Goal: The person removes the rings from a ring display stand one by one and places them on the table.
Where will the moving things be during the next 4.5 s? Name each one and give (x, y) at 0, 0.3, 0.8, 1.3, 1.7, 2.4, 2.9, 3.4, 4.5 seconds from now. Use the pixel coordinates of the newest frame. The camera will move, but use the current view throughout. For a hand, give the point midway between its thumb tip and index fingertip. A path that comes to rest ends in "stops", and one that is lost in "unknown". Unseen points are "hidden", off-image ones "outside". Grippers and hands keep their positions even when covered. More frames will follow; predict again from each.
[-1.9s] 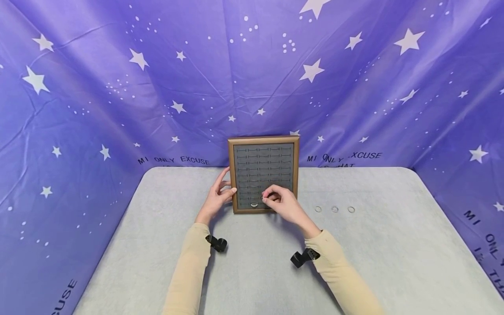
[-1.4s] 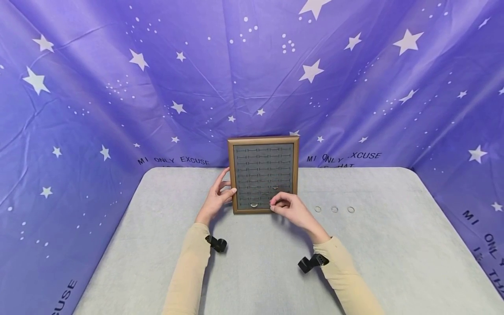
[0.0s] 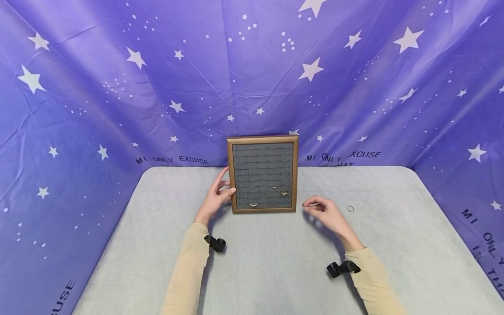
thin silver ring: (302, 207) (311, 210) (318, 214) stops
right hand: (309, 209) (318, 212) (324, 217) (324, 219) (324, 220) (321, 213) (308, 202) (293, 192) (280, 190)

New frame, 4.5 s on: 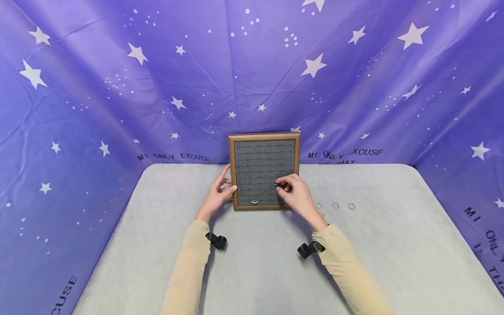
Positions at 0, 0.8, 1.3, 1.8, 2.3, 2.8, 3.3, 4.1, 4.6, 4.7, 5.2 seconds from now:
slim silver ring: (276, 185) (277, 188) (276, 190) (281, 196) (291, 204) (305, 204) (321, 205) (336, 212) stops
right hand: (281, 187) (281, 189) (280, 191) (285, 197) (297, 205) (310, 204) (327, 206) (343, 214) stops

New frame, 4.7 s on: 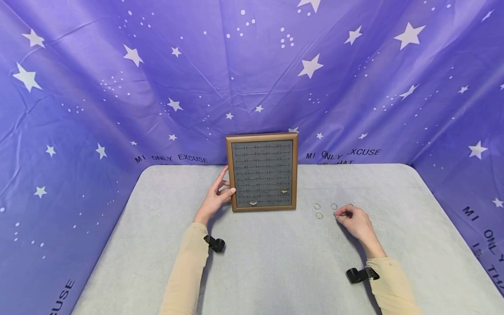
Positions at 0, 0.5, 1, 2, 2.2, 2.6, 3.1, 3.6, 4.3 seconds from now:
gold ring: (283, 192) (283, 192) (283, 192) (283, 192) (283, 192) (284, 192) (284, 195) (285, 196) (289, 201)
right hand: (343, 217) (343, 218) (337, 212) (299, 198) (293, 196) (286, 195) (288, 195) (289, 196) (293, 202)

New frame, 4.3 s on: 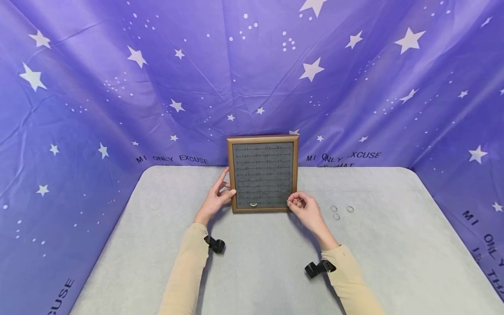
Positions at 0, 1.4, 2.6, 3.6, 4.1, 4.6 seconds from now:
gold ring: (289, 203) (322, 199) (350, 210) (353, 216) hidden hidden
right hand: (293, 204) (328, 203) (358, 212) (359, 220) (353, 212) (333, 208)

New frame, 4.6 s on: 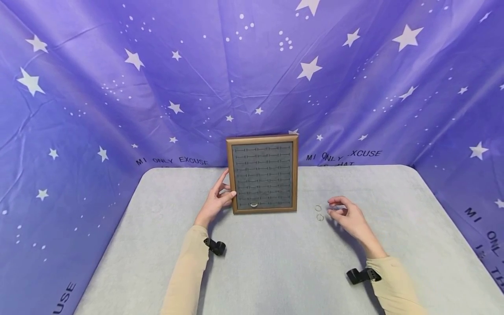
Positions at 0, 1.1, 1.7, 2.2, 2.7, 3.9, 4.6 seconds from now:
wide shiny silver ring: (254, 206) (254, 206) (254, 206) (254, 206) (254, 207) (275, 208) (298, 213)
right hand: (333, 207) (284, 210) (265, 211) (257, 212) (258, 211) (279, 213) (302, 217)

